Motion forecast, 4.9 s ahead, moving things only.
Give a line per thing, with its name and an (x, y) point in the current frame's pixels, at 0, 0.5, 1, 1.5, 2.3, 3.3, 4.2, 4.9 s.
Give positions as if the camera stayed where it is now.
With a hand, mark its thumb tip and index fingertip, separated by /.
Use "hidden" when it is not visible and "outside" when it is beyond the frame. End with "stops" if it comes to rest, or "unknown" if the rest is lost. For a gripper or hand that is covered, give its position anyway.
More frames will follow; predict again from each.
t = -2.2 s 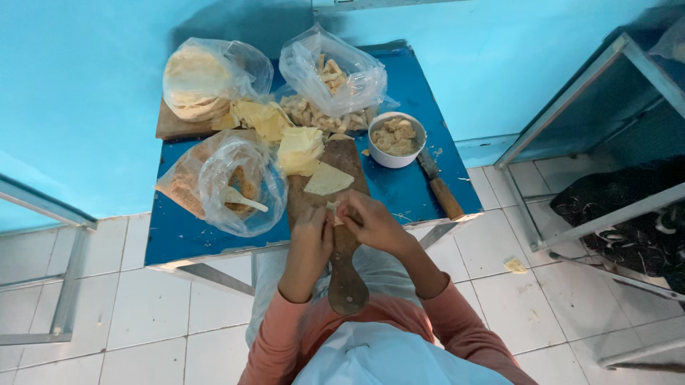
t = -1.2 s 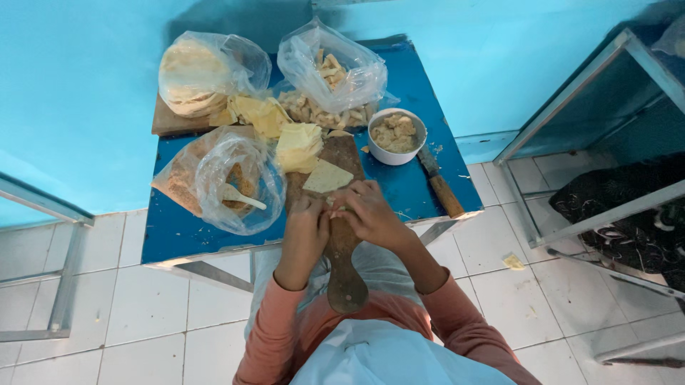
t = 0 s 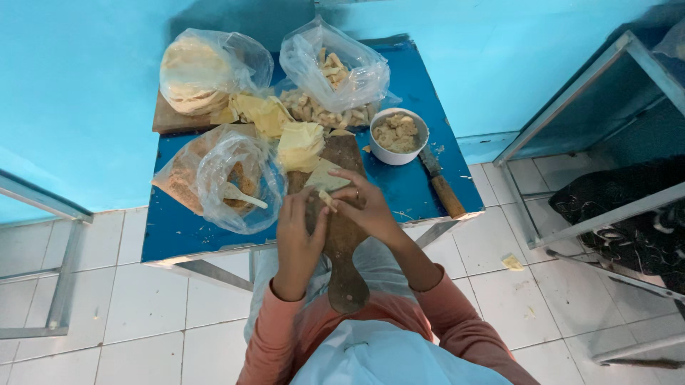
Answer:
thin pastry wrapper: (324, 176) (324, 176) (324, 176) (324, 176) (324, 176) (353, 198) (351, 206) (351, 200)
white plastic spoon: (243, 197) (243, 197) (243, 197) (235, 200) (281, 197) (356, 194) (271, 217) (271, 217)
left hand: (326, 210)/(315, 188) (315, 216)/(301, 189) (270, 226)/(258, 211) (201, 265)/(191, 266) (254, 270)/(247, 266) (336, 205)/(333, 199) (334, 214)/(336, 209) (347, 208)/(346, 195)
right hand: (336, 204)/(332, 173) (343, 207)/(326, 170) (277, 168)/(267, 149) (241, 211)/(227, 195) (311, 198)/(309, 183) (396, 213)/(393, 206) (370, 202)/(372, 177) (355, 200)/(357, 172)

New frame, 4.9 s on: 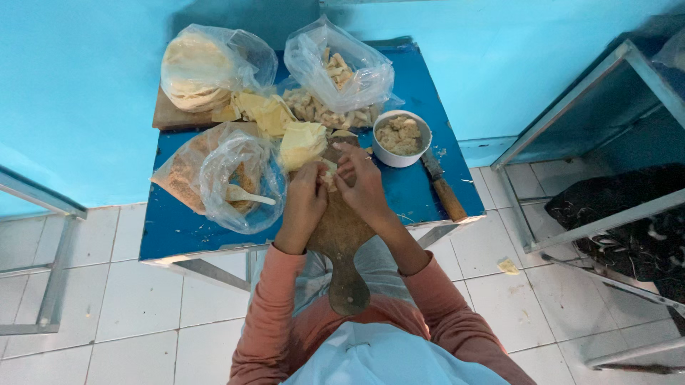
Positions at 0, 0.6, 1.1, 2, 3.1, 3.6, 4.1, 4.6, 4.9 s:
thin pastry wrapper: (329, 174) (329, 171) (331, 166) (333, 169) (327, 167) (331, 146) (345, 73) hidden hidden
clear plastic bag of pastry rolls: (337, 78) (337, 78) (337, 78) (337, 78) (337, 78) (337, 78) (337, 78) (336, 77) (325, 57)
left hand: (324, 183)/(324, 169) (329, 190)/(326, 181) (332, 184)/(328, 181) (332, 190)/(330, 183) (322, 171)/(325, 164) (326, 156)/(319, 138) (331, 142)/(318, 115) (244, 36)/(236, 20) (336, 9)/(342, 5)
right hand: (334, 175)/(336, 144) (341, 187)/(329, 154) (338, 182)/(331, 154) (342, 188)/(333, 158) (343, 172)/(325, 149) (342, 157)/(339, 120) (357, 91)/(349, 46) (350, 46)/outside outside

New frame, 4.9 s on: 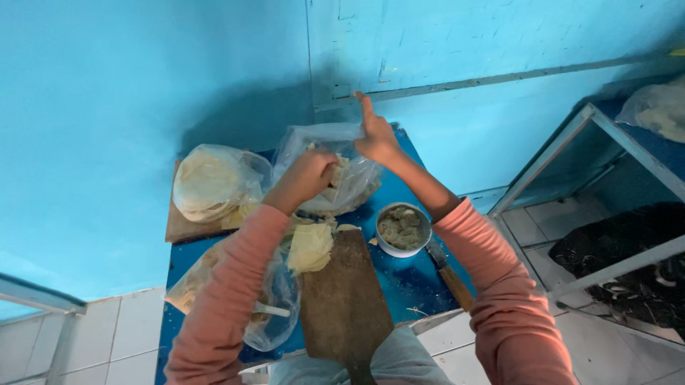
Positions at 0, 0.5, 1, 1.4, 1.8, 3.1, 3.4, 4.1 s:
clear plastic bag of pastry rolls: (327, 170) (338, 169) (342, 172) (333, 162) (330, 170) (338, 155) stops
left hand: (342, 163)/(346, 159) (336, 179)/(321, 176) (331, 160)/(279, 136) (288, 123)/(280, 114) (292, 128)/(288, 121) (276, 231)/(264, 198) (314, 355)/(312, 333) (386, 383)/(382, 371)
right hand: (355, 139)/(351, 80) (372, 129)/(385, 70) (369, 143)/(374, 85) (380, 143)/(392, 92) (321, 169)/(301, 168) (308, 261)/(289, 249) (335, 267)/(321, 246) (309, 253)/(286, 238)

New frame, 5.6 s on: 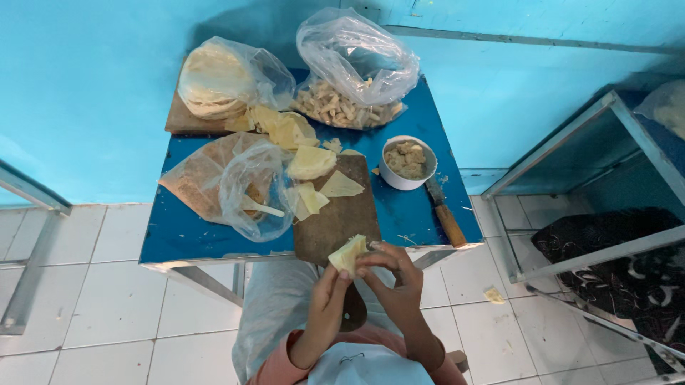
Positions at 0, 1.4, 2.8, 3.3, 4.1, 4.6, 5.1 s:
stack of yellow cut wrappers: (348, 256) (320, 255) (335, 235) (356, 222) stops
thin pastry wrapper: hidden (371, 242) (364, 230) (360, 233) (360, 229) (346, 246) (353, 224)
left hand: (344, 271)/(354, 253) (305, 264)/(311, 250) (332, 243)/(328, 231) (351, 258)/(347, 246) (339, 251)/(342, 235) (333, 250)/(331, 243) (335, 223)/(331, 218)
right hand: (358, 273)/(378, 242) (393, 237)/(397, 220) (379, 226)/(388, 212) (370, 235)/(377, 221) (362, 240)/(369, 224) (353, 249)/(357, 218) (359, 217)/(364, 194)

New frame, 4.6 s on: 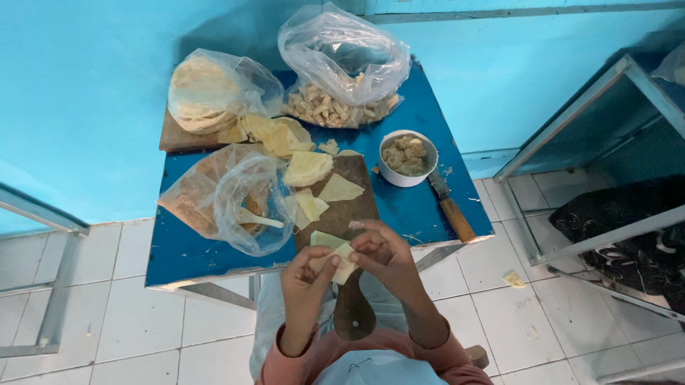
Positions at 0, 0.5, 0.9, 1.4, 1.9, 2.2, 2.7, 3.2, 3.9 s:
thin pastry wrapper: (342, 260) (350, 235) (339, 193) (337, 195) stops
thin pastry wrapper: (312, 204) (312, 204) (310, 205) (307, 206) (304, 207) (307, 210) (329, 213) (351, 246) (342, 230)
left hand: (335, 259)/(331, 252) (335, 231)/(331, 226) (331, 194)/(322, 185) (323, 193)/(323, 186) (275, 224)/(274, 215) (304, 231)/(294, 216) (328, 224)/(325, 218) (352, 263)/(347, 259) (340, 226)/(342, 221)
right hand: (354, 257)/(355, 225) (359, 223)/(363, 198) (345, 189)/(347, 164) (347, 189)/(334, 168) (308, 217)/(299, 190) (323, 200)/(323, 173) (341, 237)/(349, 196) (359, 251)/(365, 219) (357, 231)/(367, 199)

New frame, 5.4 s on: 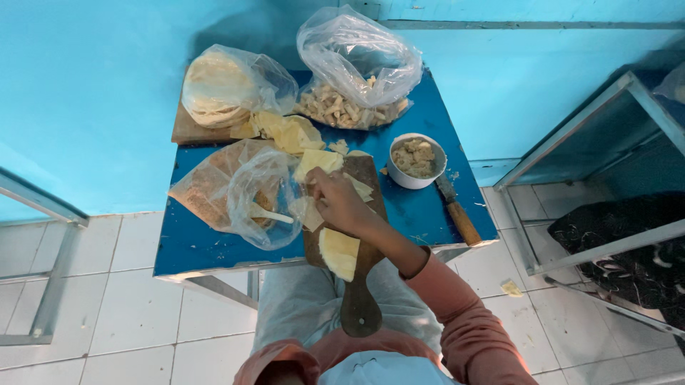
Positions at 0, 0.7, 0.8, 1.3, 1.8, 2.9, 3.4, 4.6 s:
thin pastry wrapper: (309, 212) (348, 216) (352, 214) (347, 214) (350, 219) stops
left hand: outside (354, 230)/(341, 190) (354, 222)/(346, 196) (329, 221)/(341, 213) (315, 229)/(321, 211) (340, 274)/(327, 245) (340, 270)/(329, 255) (319, 266)/(314, 242)
right hand: (318, 202)/(309, 181) (362, 221)/(353, 188) (362, 214)/(356, 182) (363, 225)/(359, 208) (358, 245)/(364, 215) (351, 271)/(356, 250) (354, 270)/(361, 230) (341, 271)/(343, 245)

